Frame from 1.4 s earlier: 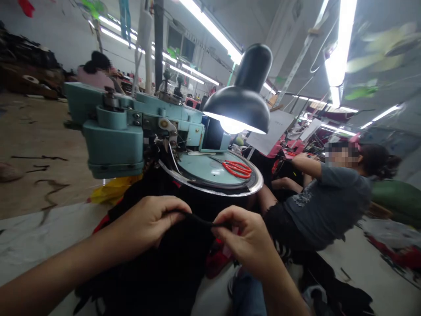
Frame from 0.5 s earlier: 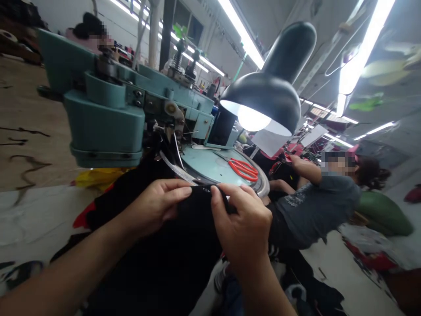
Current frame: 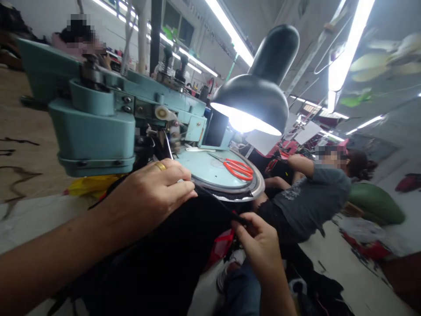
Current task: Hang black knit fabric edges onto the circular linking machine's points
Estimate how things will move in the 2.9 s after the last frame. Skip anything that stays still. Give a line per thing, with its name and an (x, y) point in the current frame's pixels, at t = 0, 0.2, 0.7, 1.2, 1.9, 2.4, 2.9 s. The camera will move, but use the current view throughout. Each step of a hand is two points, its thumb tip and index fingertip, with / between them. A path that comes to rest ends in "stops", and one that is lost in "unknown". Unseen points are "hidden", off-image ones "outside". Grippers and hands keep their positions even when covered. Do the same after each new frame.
large black knit garment panel: (168, 250) (173, 251) (174, 253) (174, 245) (202, 242) (207, 248) (220, 241)
left hand: (191, 190)/(192, 190) (192, 188)/(196, 190) (192, 194)/(199, 189) (210, 195)/(206, 197) (208, 193)/(215, 194) (224, 201)/(228, 198) (237, 200)/(243, 198)
right hand: (235, 217)/(236, 222) (228, 225)/(232, 227) (230, 204)/(228, 203) (226, 212)/(231, 221) (228, 213)/(229, 211) (232, 203)/(233, 205) (245, 198)/(239, 202)

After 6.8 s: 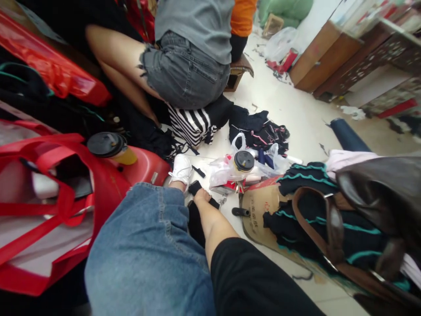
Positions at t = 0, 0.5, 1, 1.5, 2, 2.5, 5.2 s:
stack of black knit pieces with pale edging: (197, 215) (204, 224) hidden hidden outside outside hidden
right hand: (194, 194)/(199, 191) (208, 217)/(209, 211) unknown

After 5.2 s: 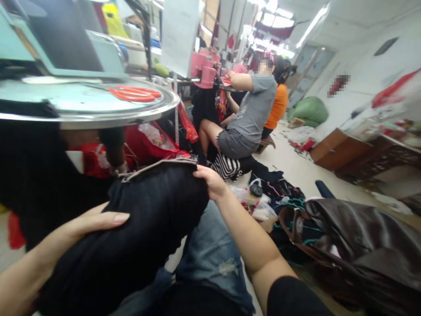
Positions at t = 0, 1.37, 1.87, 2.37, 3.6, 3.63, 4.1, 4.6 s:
stack of black knit pieces with pale edging: (138, 228) (183, 219) (183, 219) (183, 219) hidden hidden hidden hidden
stack of black knit pieces with pale edging: hidden (221, 230) (210, 236) (239, 212) (179, 209) (180, 209) (207, 211) (202, 220)
right hand: (190, 176)/(185, 171) (229, 224)/(230, 224) (213, 230)/(215, 229) (242, 215)/(241, 205) unknown

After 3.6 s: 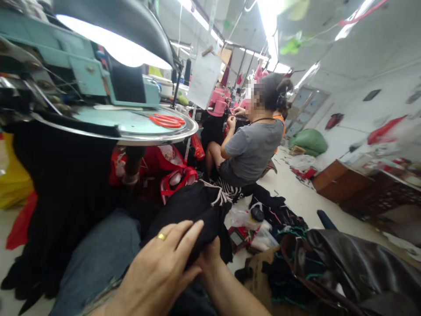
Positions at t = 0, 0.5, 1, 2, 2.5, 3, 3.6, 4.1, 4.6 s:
stack of black knit pieces with pale edging: (191, 219) (213, 222) (215, 233) (185, 185) stops
single black knit piece with pale edging: hidden hidden hidden (224, 253) (213, 259) (245, 234) (215, 212) (208, 223) (191, 205)
left hand: (187, 253)/(204, 230) (214, 225)/(218, 217) (210, 220)/(210, 213) unknown

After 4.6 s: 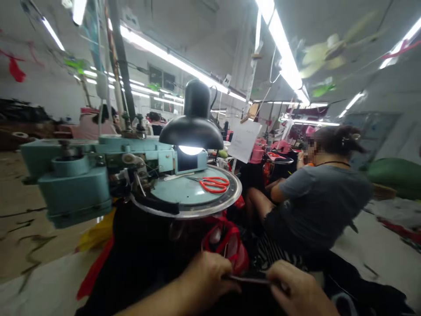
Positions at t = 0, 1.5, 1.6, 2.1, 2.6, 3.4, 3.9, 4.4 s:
single black knit piece with pale edging: (247, 297) (196, 250) stops
left hand: (237, 291)/(232, 284) (202, 211)/(200, 214) stops

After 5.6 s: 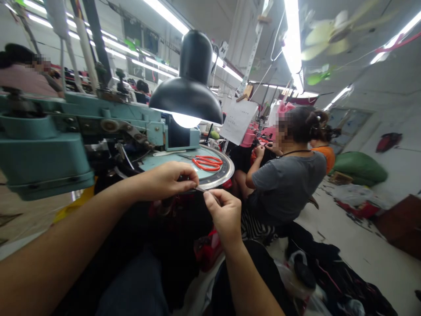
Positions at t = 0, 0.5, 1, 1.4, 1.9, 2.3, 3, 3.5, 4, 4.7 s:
single black knit piece with pale edging: (191, 223) (188, 225) (200, 215) (192, 228) (183, 229) (184, 227) (189, 226) (195, 219) (193, 227) (185, 229)
left hand: (198, 185)/(195, 188) (194, 185)/(191, 188) (186, 187)/(184, 188) (191, 189)/(188, 189) (192, 188)/(186, 189) (192, 187)/(186, 188) (191, 187)/(186, 188) (185, 187)/(185, 187) (193, 189)/(187, 189) (188, 190)/(192, 188)
right hand: (206, 193)/(202, 198) (201, 194)/(202, 194) (225, 206)/(228, 206) (217, 208)/(214, 206) (199, 196)/(196, 207) (207, 194)/(204, 193) (212, 196)/(210, 197) (225, 196)/(225, 197) (211, 200)/(209, 206) (207, 199)/(204, 202)

